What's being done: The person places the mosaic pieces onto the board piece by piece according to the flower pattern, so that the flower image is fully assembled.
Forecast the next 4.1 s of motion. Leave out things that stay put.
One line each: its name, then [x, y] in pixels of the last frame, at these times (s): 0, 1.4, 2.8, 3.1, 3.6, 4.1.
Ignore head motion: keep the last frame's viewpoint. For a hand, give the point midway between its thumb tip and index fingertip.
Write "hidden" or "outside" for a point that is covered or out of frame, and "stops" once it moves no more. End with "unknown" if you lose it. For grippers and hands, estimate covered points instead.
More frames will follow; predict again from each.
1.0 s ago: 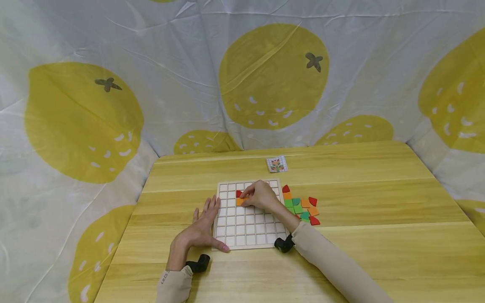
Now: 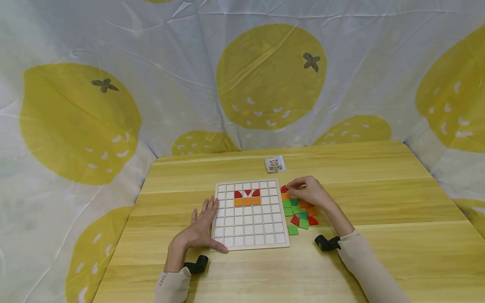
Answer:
orange square tile: [285, 196] [285, 196] [285, 191] [268, 199] [252, 209] [252, 208]
right hand: [282, 191] [282, 197] [281, 193] [264, 201] [246, 211] [248, 210]

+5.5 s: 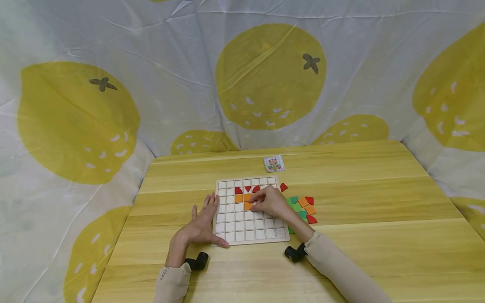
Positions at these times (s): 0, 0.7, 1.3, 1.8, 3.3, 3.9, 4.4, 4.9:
teal quarter-circle tile: [294, 199] [294, 199] [294, 200] [295, 197] [270, 202] [258, 204] stops
right hand: [244, 208] [286, 194] [290, 200] [291, 199] [266, 199] [255, 203] [253, 205] [252, 206]

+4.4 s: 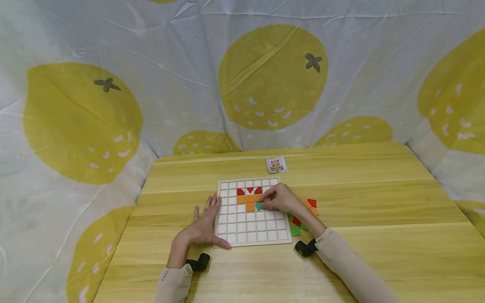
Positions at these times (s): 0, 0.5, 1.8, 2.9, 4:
teal quarter-circle tile: [305, 217] [305, 217] [305, 217] [301, 207] [299, 205]
light green square tile: [299, 209] [299, 209] [299, 209] [297, 199] [296, 195]
right hand: [255, 206] [253, 207] [294, 209] stops

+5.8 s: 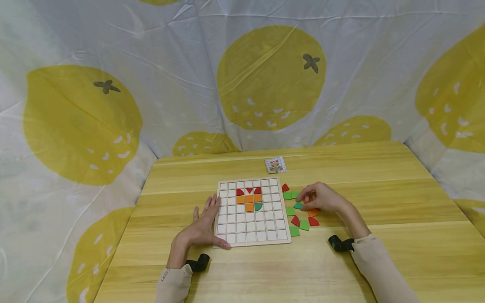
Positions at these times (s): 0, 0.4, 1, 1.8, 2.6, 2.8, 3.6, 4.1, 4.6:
teal quarter-circle tile: [299, 205] [290, 201] [249, 210] [242, 209] stops
right hand: [295, 206] [287, 202] [246, 213] [239, 212] [238, 209] [240, 208] [292, 190] [292, 196] [290, 192]

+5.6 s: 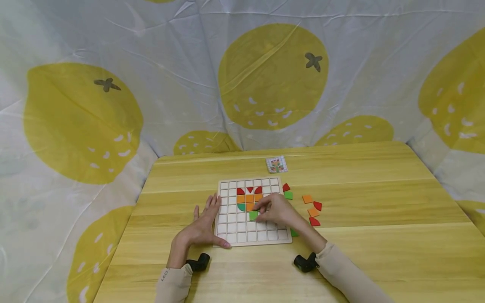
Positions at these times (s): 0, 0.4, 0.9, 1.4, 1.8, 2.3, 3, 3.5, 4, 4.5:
light green square tile: [289, 195] [289, 195] [289, 195] [289, 195] [289, 195] [289, 193] [288, 194] [286, 194] [256, 222] [253, 226]
right hand: [250, 217] [249, 218] [249, 215] [286, 196] [286, 197] [286, 195] [285, 196] [281, 197] [252, 224] [249, 229]

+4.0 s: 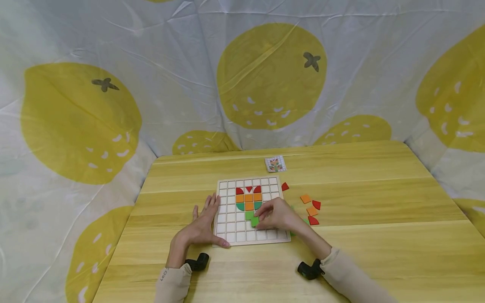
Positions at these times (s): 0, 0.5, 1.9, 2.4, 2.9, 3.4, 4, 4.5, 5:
red quarter-circle tile: [285, 187] [285, 187] [285, 187] [286, 190] [287, 190] [277, 191] [260, 213] stops
right hand: [251, 224] [248, 228] [280, 188] [283, 191] [285, 191] [274, 194] [258, 215] stops

